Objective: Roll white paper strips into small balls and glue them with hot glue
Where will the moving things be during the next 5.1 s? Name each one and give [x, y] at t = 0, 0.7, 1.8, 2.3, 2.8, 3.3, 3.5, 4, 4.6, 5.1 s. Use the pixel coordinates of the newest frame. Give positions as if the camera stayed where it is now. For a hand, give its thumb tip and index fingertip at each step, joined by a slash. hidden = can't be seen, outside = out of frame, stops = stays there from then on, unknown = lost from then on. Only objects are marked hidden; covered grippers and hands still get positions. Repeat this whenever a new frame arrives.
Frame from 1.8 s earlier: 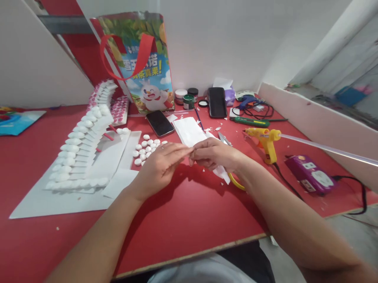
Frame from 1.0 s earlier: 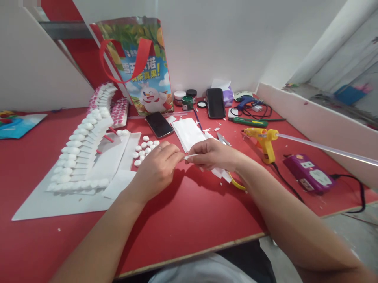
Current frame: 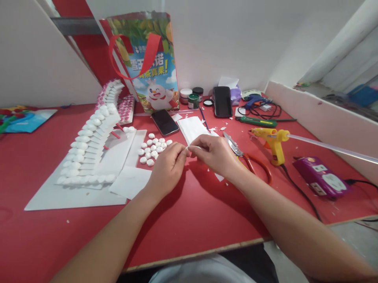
white paper strip: [190, 150] [205, 166] [201, 168] [190, 149] [202, 166] [206, 167] [204, 168] [201, 170] [198, 163] [183, 144]
left hand: [186, 149]/[188, 159] [183, 151]/[187, 156] [182, 148]/[188, 146] [184, 148]/[186, 150] [182, 147]/[187, 148] [183, 147]/[187, 148] [184, 147]/[186, 150] [183, 149]/[192, 143] [179, 144]/[185, 146] [180, 145]/[183, 144]
right hand: [191, 149]/[191, 154] [186, 146]/[192, 150] [186, 147]/[187, 151] [185, 151]/[190, 152] [190, 143]/[190, 149] [185, 148]/[190, 153] [186, 147]/[190, 153] [186, 145]/[187, 151] [189, 133]/[184, 150] [181, 144]/[186, 153]

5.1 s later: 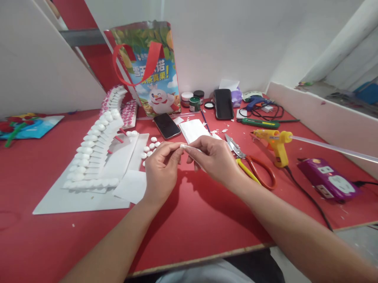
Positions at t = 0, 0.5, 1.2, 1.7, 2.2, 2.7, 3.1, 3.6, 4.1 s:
white paper strip: [185, 148] [189, 147] [187, 146] [199, 163] [197, 165] [190, 150] [197, 161] [198, 159] [187, 147]
left hand: [182, 148]/[185, 148] [186, 149]/[192, 146] [185, 148]/[188, 147] [184, 149]/[188, 148] [184, 149]/[189, 145] [188, 151]/[195, 146] [180, 147]/[187, 144] [182, 147]/[189, 147] [185, 148]/[189, 143]
right hand: [183, 148]/[188, 156] [189, 148]/[192, 155] [188, 150]/[192, 153] [189, 148]/[186, 158] [186, 148]/[190, 158] [190, 149]/[189, 157] [193, 135]/[186, 155] [186, 146]/[188, 160] [188, 147]/[193, 158]

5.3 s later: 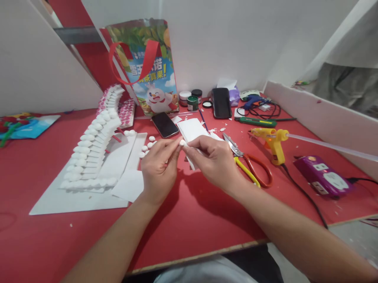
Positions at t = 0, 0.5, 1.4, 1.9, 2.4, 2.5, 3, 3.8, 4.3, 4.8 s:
white paper strip: [184, 145] [186, 149] [193, 153] [183, 143] [188, 146] [187, 148] [193, 150] [187, 143] [185, 146] [191, 151]
right hand: [185, 146]/[189, 156] [187, 151]/[188, 156] [189, 141]/[184, 152] [187, 146]/[195, 159] [190, 147]/[192, 158] [190, 148]/[192, 159] [191, 132]/[184, 147] [187, 146]/[189, 157] [186, 147]/[189, 158] [189, 143]/[188, 151]

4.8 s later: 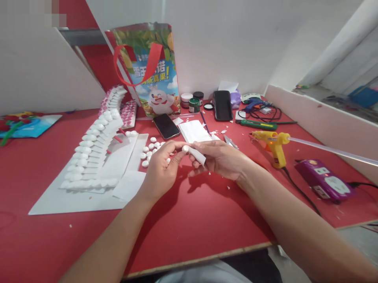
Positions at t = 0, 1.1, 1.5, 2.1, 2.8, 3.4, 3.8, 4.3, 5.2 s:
white paper strip: [193, 153] [190, 151] [185, 147] [188, 151] [186, 146] [188, 148] [187, 149] stops

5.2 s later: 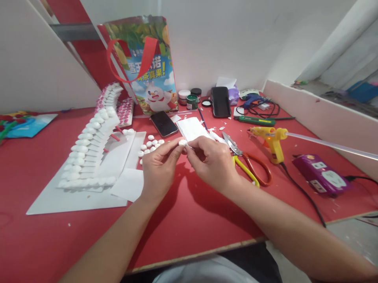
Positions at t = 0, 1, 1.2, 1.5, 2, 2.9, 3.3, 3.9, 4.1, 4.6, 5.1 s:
white paper strip: [183, 143] [188, 150] [188, 151] [186, 147] [189, 150] [182, 147] [176, 143] [177, 142] [180, 143] stops
yellow hot glue gun: [272, 138] [272, 138] [272, 138] [272, 138] [272, 138] [271, 137] [282, 126] [220, 143] stops
left hand: [185, 146]/[185, 139] [191, 153]/[192, 146] [190, 152]/[194, 146] [189, 147]/[188, 147] [193, 151]/[193, 150] [187, 146]/[185, 148] [179, 141]/[177, 146] [179, 143]/[177, 143] [182, 144]/[179, 144] stops
right hand: [189, 148]/[189, 153] [194, 152]/[193, 157] [191, 152]/[193, 156] [189, 151]/[194, 148] [194, 149]/[196, 151] [271, 153]/[280, 160] [259, 132]/[264, 137] [209, 152]/[218, 170] stops

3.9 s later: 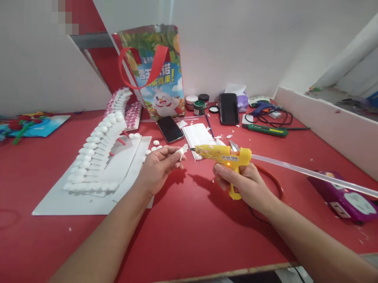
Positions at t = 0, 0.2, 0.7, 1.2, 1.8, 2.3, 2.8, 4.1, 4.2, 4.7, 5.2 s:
white paper strip: [182, 152] [185, 152] [186, 153] [187, 153] [188, 156] [187, 155] [185, 154] [193, 158] stops
yellow hot glue gun: [229, 160] [228, 161] [225, 163] [227, 161] [242, 156] [280, 149] [276, 151] stops
left hand: [185, 153]/[182, 152] [187, 154]/[184, 153] [189, 155]/[185, 153] [189, 156]/[185, 154] [190, 157]/[187, 155] [189, 156]/[188, 155] [189, 154]/[188, 154] [196, 159]/[197, 159] [197, 160]/[197, 161] [197, 159]/[195, 162] [196, 157]/[192, 158]
right hand: [215, 165]/[224, 184] [214, 167]/[225, 185] [212, 169]/[224, 184] [214, 167]/[225, 183] [228, 158]/[234, 169] [262, 151]/[278, 163] [279, 181]/[277, 177] [196, 158]/[197, 160] [197, 159]/[197, 160] [200, 161]/[197, 164] [201, 163]/[192, 162]

